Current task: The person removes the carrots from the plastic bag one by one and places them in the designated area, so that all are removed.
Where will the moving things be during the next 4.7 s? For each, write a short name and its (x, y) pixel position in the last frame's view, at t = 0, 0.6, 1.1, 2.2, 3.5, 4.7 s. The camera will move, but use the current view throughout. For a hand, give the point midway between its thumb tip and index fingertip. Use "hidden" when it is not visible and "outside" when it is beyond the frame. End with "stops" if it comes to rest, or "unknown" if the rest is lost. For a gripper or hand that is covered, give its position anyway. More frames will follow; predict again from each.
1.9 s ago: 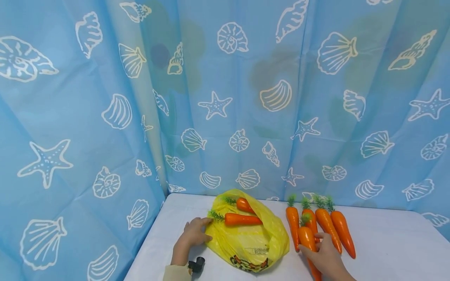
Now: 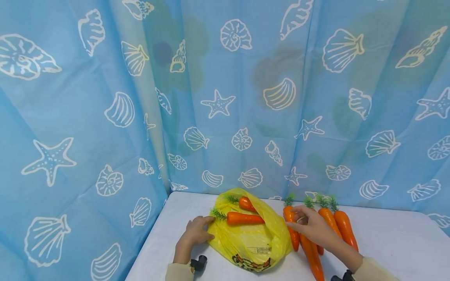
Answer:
right hand: (289, 215) (275, 218) (260, 223) (254, 218) (240, 219) (236, 213)

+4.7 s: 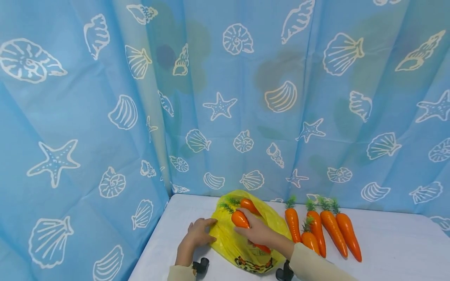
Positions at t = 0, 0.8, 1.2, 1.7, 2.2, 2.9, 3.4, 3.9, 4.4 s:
orange toy carrot: (247, 227) (277, 227) (293, 230) (310, 234) (326, 241) (339, 253) (341, 257) (342, 259) (343, 262)
right hand: (238, 215) (264, 211) (279, 213) (298, 217) (316, 229) (331, 242) (337, 249) (337, 251) (343, 243)

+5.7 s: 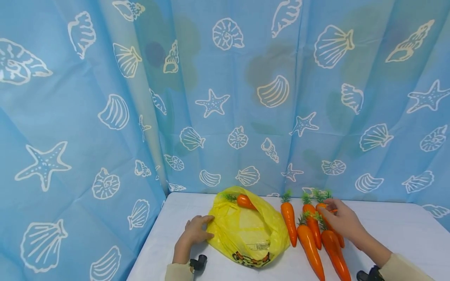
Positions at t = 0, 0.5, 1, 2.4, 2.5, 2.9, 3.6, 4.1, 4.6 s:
orange toy carrot: (246, 202) (246, 202) (246, 202) (249, 204) (249, 204) (248, 205) (247, 205) (246, 207) (246, 212)
right hand: (320, 203) (278, 203) (252, 208) (251, 203) (251, 204) (251, 203) (251, 204) (249, 207) (249, 210)

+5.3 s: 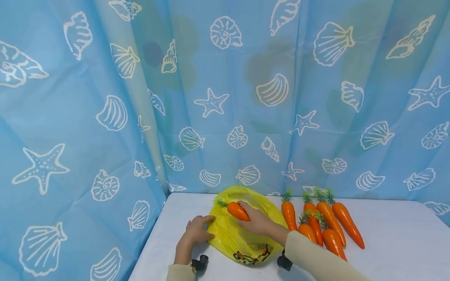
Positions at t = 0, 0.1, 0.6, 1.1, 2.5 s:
orange toy carrot: (242, 214) (243, 213) (254, 218) (284, 218) (348, 226)
right hand: (241, 208) (241, 208) (251, 212) (278, 211) (346, 228)

